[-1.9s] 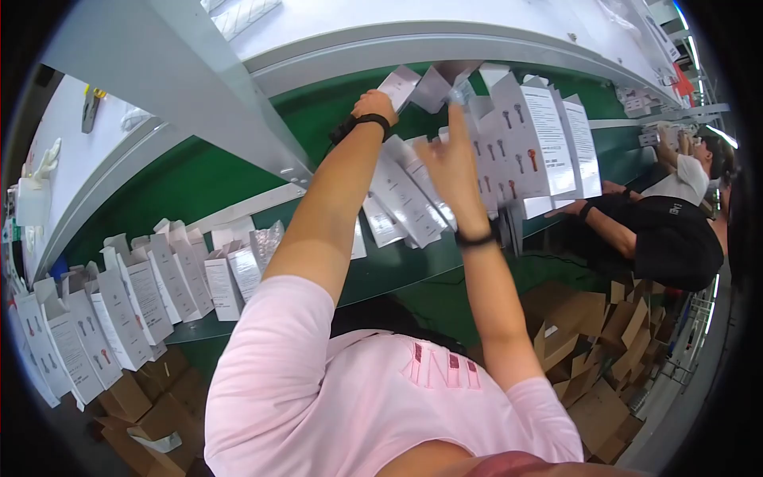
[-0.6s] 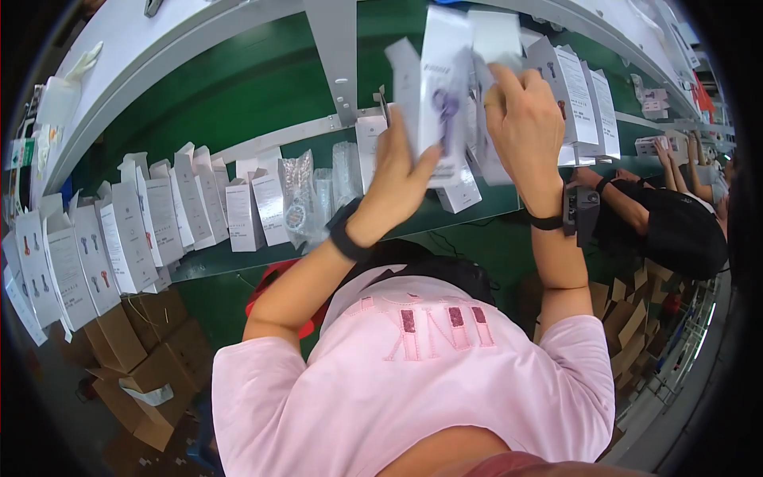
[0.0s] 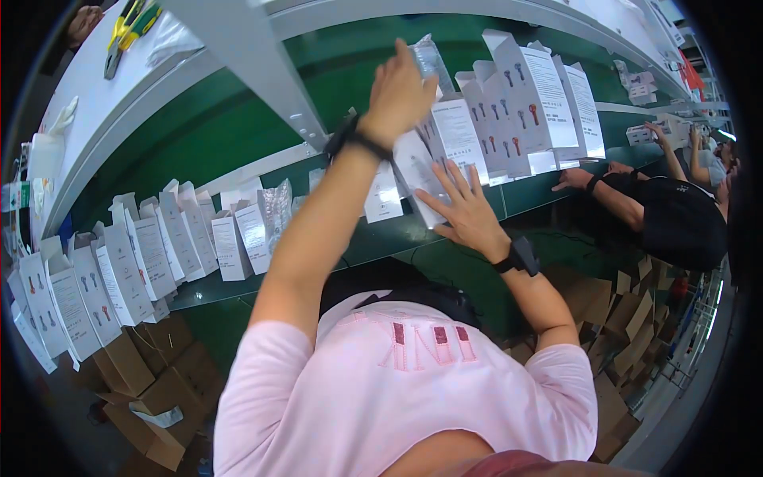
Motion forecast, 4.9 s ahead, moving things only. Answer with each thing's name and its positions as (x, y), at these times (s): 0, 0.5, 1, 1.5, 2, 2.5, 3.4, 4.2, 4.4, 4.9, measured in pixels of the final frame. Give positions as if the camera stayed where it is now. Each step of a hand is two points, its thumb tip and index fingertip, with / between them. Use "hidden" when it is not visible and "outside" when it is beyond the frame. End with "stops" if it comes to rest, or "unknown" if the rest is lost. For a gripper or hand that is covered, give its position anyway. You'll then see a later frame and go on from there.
bubble-wrapped blue fan: (430, 63) (407, 64) (434, 68) (310, 295) (228, 279) (223, 266) hidden hidden hidden hidden
bubble-wrapped blue fan: (278, 211) (278, 211) (278, 211) (278, 211) (278, 211) (278, 211) (278, 211) (260, 252) (249, 274) (247, 284)
left hand: (437, 79)/(394, 43) (418, 61)/(399, 54) (381, 50)/(393, 45) (284, 306)/(254, 242) (240, 280)/(274, 267) (233, 274)/(268, 280) (265, 275)/(243, 263) (270, 302)/(247, 258) (245, 322)/(261, 269) (237, 331)/(270, 277)
right hand: (441, 230)/(419, 191) (411, 214)/(415, 181) (500, 203)/(528, 163) (377, 311)/(389, 250) (239, 329)/(198, 323) (211, 276)/(184, 243) (223, 110)/(235, 105) (269, 231)/(254, 200) (248, 284)/(227, 283) (207, 337)/(196, 183)

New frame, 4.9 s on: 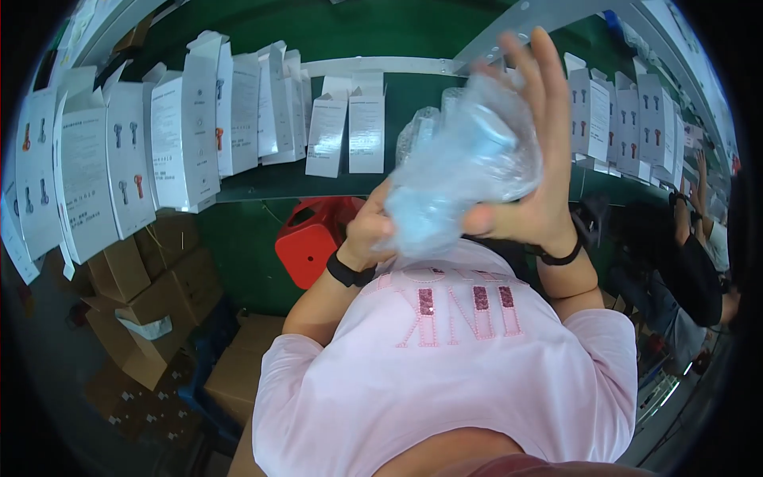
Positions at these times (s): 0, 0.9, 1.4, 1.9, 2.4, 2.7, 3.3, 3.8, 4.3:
bubble-wrapped blue fan: (459, 167) (522, 202) (535, 177) (505, 173) (398, 190) (331, 196) (393, 165) hidden hidden
white fan box: (366, 131) (375, 155) (377, 170) (426, 202) (389, 235) (331, 223) (374, 207) (455, 261) (488, 258)
small clear accessory bag: hidden hidden hidden (392, 116) (392, 116) (392, 116) (450, 125) hidden hidden
left hand: (390, 227)/(434, 172) (396, 129)/(365, 116) (387, 179)/(392, 111) (427, 215)/(408, 139) (403, 227)/(383, 177) (323, 213)/(333, 191) (364, 170)/(391, 153) (456, 198)/(475, 188) (474, 260)/(489, 194)
right hand: (463, 218)/(546, 36) (547, 143)/(534, 132) (566, 117)/(553, 103) (577, 125)/(566, 103) (434, 202)/(416, 190) (404, 80)/(398, 62) (458, 133)/(448, 94) (497, 241)/(500, 242) (511, 208)/(495, 164)

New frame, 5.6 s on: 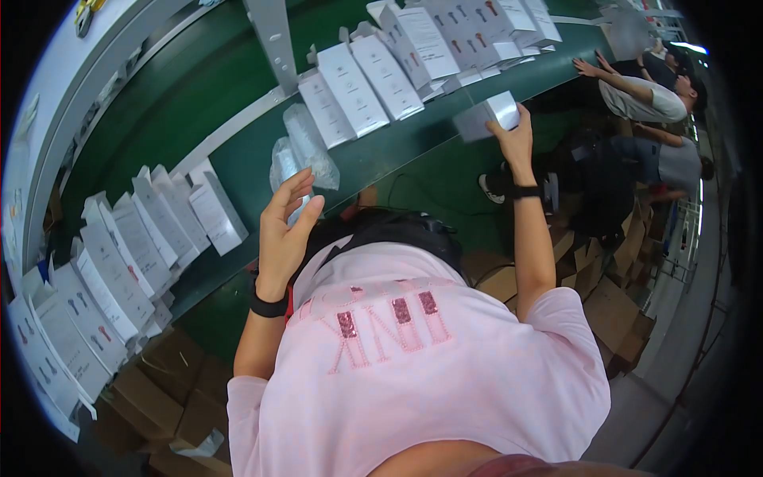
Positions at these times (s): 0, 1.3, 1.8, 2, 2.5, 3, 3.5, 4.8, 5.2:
bubble-wrapped blue fan: (287, 169) (306, 178) (247, 218) (237, 235) (307, 208) (334, 217) (366, 220) (235, 149) (239, 207)
white fan box: (486, 117) (395, 129) (395, 129) (395, 129) (395, 129) (395, 129) (395, 129) hidden hidden
white fan box: (218, 215) (218, 215) (218, 215) (218, 215) (218, 215) (257, 193) (257, 188) (264, 245) (269, 246)
left hand: (323, 199)/(311, 169) (303, 191)/(258, 175) (281, 245)/(248, 196) (266, 282)/(255, 210) (281, 223)/(278, 192) (231, 162)/(237, 166) (268, 178)/(297, 167) (236, 197)/(250, 158) (238, 192)/(274, 164)
right hand: (489, 124)/(513, 106) (292, 142)/(292, 127) (268, 198)/(251, 188) (256, 228)/(230, 223) (296, 152)/(286, 142) (325, 169)/(317, 164) (351, 166)/(336, 180) (280, 7)/(261, 15) (263, 188)/(267, 174)

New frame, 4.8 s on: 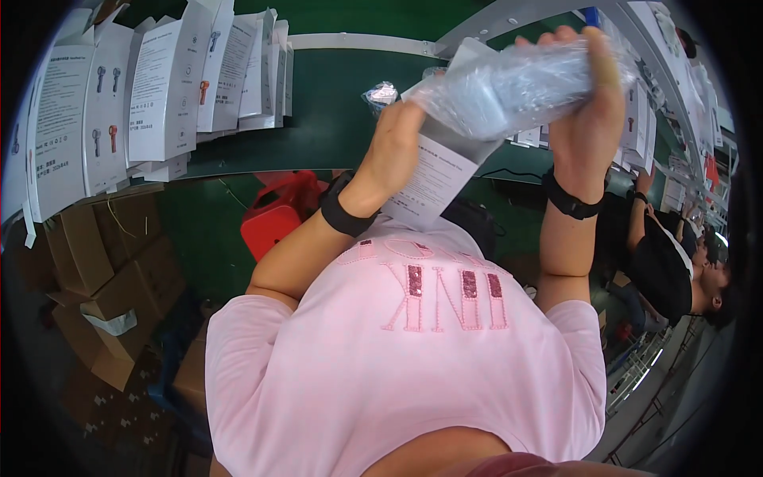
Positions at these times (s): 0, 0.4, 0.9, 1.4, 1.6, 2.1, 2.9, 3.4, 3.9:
bubble-wrapped blue fan: (519, 86) (446, 119) (313, 145) (381, 112) hidden hidden hidden hidden hidden
white fan box: (435, 167) (427, 171) (318, 170) (374, 154) (406, 178) (417, 189) (429, 182) (432, 183) (447, 188)
small clear accessory bag: (381, 97) (381, 97) (382, 105) (414, 28) (436, 122) (465, 161) hidden hidden hidden
left hand: (434, 107)/(444, 86) (427, 104)/(450, 107) (290, 134)/(298, 117) (345, 91)/(374, 87) (380, 91)/(420, 97) (420, 107)/(448, 115) (437, 194)/(436, 139) (443, 186)/(431, 124) (456, 190)/(450, 130)
right hand: (607, 53)/(584, 34) (469, 122)/(458, 112) (388, 106)/(375, 91) (428, 26)/(414, 1) (435, 109)/(425, 95) (494, 210)/(437, 166) (486, 162)/(443, 113) (465, 167)/(440, 143) (477, 181)/(460, 152)

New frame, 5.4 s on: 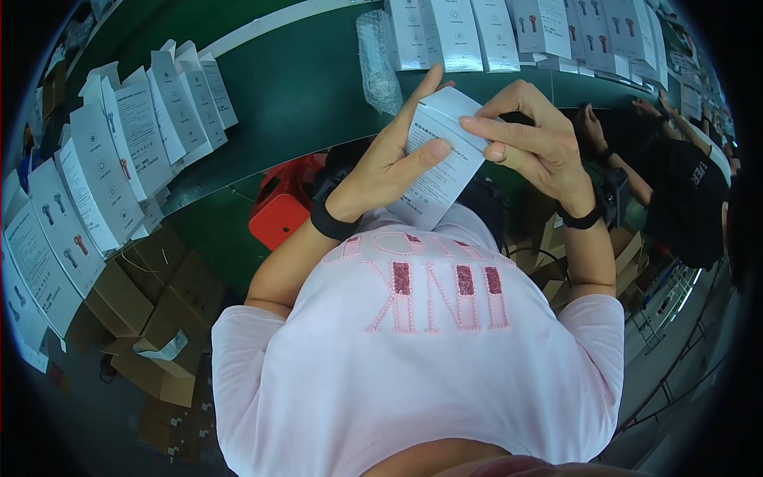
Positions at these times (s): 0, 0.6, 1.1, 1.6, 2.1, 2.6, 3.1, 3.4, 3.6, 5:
white fan box: (455, 32) (455, 32) (455, 15) (424, 100) (304, 175) (312, 190) (290, 127) (310, 90) stops
bubble-wrapped blue fan: (378, 62) (378, 62) (378, 62) (378, 62) (378, 62) (378, 62) (389, 68) (395, 82) (379, 59) (397, 116)
white fan box: (441, 157) (503, 136) (543, 94) (543, 94) (543, 94) (543, 94) hidden hidden hidden hidden
small clear accessory bag: hidden hidden hidden hidden (279, 147) (304, 67) (317, 36) stops
left hand: (451, 151)/(432, 70) (427, 100)/(402, 60) (484, 48)/outside (373, 151)/(376, 48) (314, 195)/(274, 111) (300, 212)/(300, 148) (265, 137)/(287, 126) (268, 107)/(250, 94) (324, 114)/(262, 80) (348, 201)/(396, 138)
right hand: (483, 161)/(467, 125) (541, 136)/(540, 119) (549, 105)/(589, 103) (517, 95)/(542, 15) (416, 163)/(374, 153) (349, 158)/(343, 157) (352, 28)/(368, 12) (368, 49)/(376, 29) (364, 41)/(372, 8) (358, 161)/outside

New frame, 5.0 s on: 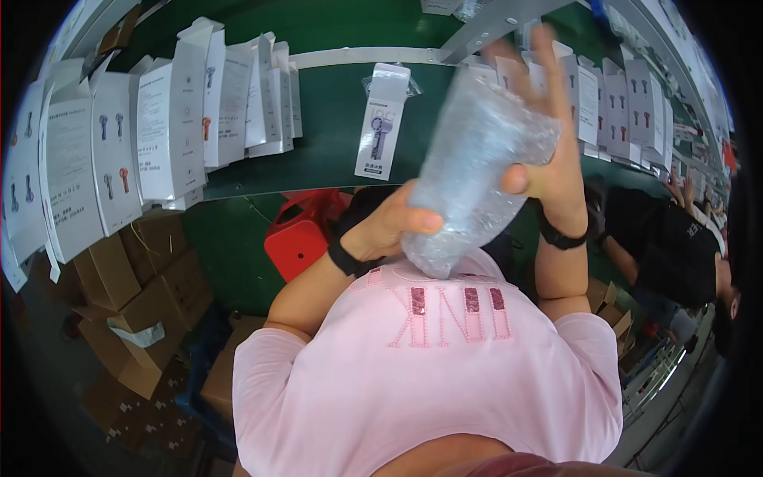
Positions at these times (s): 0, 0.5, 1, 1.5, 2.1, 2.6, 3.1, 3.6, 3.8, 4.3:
white fan box: (381, 129) (383, 123) (410, 168) (409, 179) (413, 181) (357, 141) (360, 120) stops
bubble-wrapped blue fan: (477, 167) (476, 136) (499, 72) (479, 102) (405, 148) hidden hidden hidden hidden hidden
white fan box: hidden hidden hidden hidden outside outside outside (500, 43) (580, 132) (571, 97)
white fan box: outside outside outside outside outside outside outside outside outside (473, 120)
left hand: (440, 221)/(471, 185) (404, 95)/(353, 65) (377, 99)/(404, 98) (390, 101)/(419, 108) (393, 104)/(419, 114) (329, 86)/(342, 102) (404, 16)/outside outside outside (482, 160)/(448, 110)
right hand: (505, 181)/(526, 46) (516, 92)/(503, 89) (568, 33)/(550, 25) (490, 48)/(490, 39) (407, 176)/(391, 135) outside outside (466, 94)/(497, 36) (568, 89)/(594, 76) (552, 117)/(580, 90)

